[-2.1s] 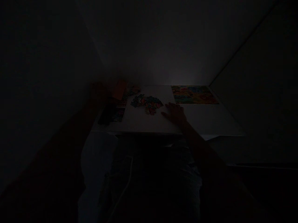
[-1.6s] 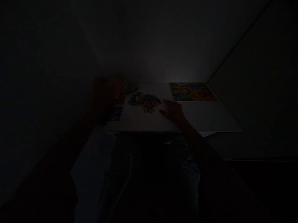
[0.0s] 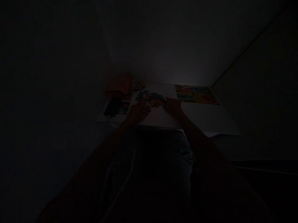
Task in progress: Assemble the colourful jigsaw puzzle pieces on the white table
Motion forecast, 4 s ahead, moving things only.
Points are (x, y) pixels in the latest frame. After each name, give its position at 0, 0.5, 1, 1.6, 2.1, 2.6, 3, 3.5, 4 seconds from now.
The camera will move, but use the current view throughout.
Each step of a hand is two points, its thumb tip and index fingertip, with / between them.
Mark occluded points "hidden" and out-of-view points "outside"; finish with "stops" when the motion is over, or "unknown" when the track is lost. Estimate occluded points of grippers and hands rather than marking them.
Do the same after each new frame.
pink corner puzzle piece: (163, 102) (168, 100) (271, 44) (177, 114) stops
red and orange puzzle piece: hidden hidden hidden hidden (152, 112) (181, 114) (200, 115) (201, 115) hidden
green patterned puzzle piece: hidden hidden hidden hidden hidden (147, 108) (147, 110) (152, 112) (201, 112)
left hand: (147, 111)/(146, 103) (147, 111)/(146, 105) (148, 110)/(149, 104) (148, 112)/(147, 102) (150, 117)/(150, 106) (148, 113)/(146, 107) (147, 111)/(146, 109) (144, 110)/(145, 113) (149, 113)/(145, 107)
right hand: (163, 105)/(164, 98) (169, 97)/(168, 98) (255, 81)/(265, 79) (177, 115)/(177, 116) (151, 111)/(152, 111) unknown

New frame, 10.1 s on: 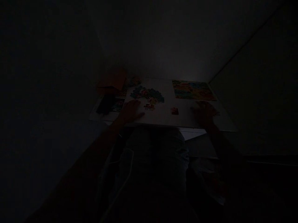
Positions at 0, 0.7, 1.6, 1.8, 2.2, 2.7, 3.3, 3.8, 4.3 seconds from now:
red and yellow puzzle piece: (149, 107) (148, 108) (205, 104) (203, 109) hidden hidden hidden hidden hidden
yellow green puzzle piece: hidden hidden (153, 100) (153, 100) (153, 100) (152, 101) (180, 99) hidden hidden
right hand: (185, 106)/(189, 102) (151, 111)/(150, 108) (203, 108)/(201, 106) (205, 109)/(200, 108) (161, 114)/(162, 107) (149, 105)/(153, 98) (172, 99)/(174, 98) (178, 104)/(180, 102) (161, 96)/(162, 98)

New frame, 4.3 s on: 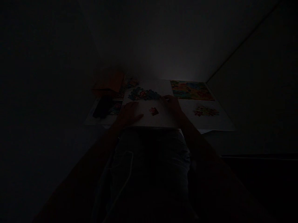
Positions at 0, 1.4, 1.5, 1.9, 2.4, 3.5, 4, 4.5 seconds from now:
yellow and orange puzzle piece: hidden (158, 95) (158, 94) (159, 94) (160, 101) hidden hidden hidden
pink and teal puzzle piece: hidden hidden hidden (147, 104) (147, 104) (148, 105) (161, 105) (159, 107)
left hand: (141, 114)/(138, 103) (141, 116)/(141, 107) (141, 116)/(141, 107) (140, 116)/(138, 107) (139, 114)/(138, 109) (140, 114)/(139, 108) stops
right hand: (159, 97)/(160, 99) (157, 96)/(159, 98) (159, 94)/(161, 98) (161, 94)/(163, 98) (161, 98)/(164, 101) (146, 110)/(146, 104) (163, 103)/(163, 103) unknown

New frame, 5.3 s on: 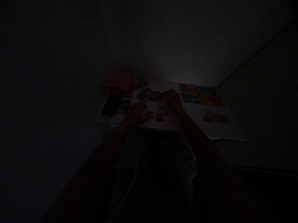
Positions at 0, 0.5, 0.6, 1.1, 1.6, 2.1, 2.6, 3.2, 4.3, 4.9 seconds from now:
salmon pink puzzle piece: (162, 96) (166, 99) (162, 104) hidden hidden hidden hidden hidden hidden hidden
pink patterned puzzle piece: hidden hidden hidden (163, 98) (166, 94) (200, 104) (167, 114) (167, 114) hidden hidden
red patterned puzzle piece: hidden hidden hidden hidden hidden hidden hidden hidden (161, 96) (170, 105)
right hand: (160, 94)/(161, 95) (167, 97)/(169, 99) (164, 100)/(167, 102) (159, 100)/(161, 96) (165, 99)/(168, 91) (197, 109)/(202, 102) (168, 107)/(170, 101) (167, 93)/(169, 97) (157, 97)/(158, 95) (169, 105)/(170, 104)

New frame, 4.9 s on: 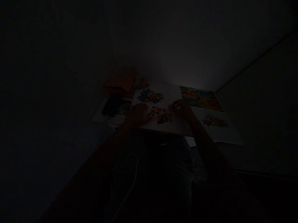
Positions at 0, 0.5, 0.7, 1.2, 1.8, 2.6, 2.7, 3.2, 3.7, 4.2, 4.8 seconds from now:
dark multicoloured puzzle piece: hidden (155, 97) (154, 97) (176, 91) hidden hidden hidden hidden hidden hidden hidden
dark green puzzle piece: hidden hidden hidden hidden hidden (156, 88) (163, 84) (223, 105) hidden hidden hidden
right hand: (170, 108)/(171, 107) (152, 99)/(155, 96) (149, 98)/(152, 95) (172, 97)/(176, 84) (161, 103)/(165, 100) (153, 92)/(157, 82) (160, 92)/(163, 76) (213, 104)/(218, 103) unknown

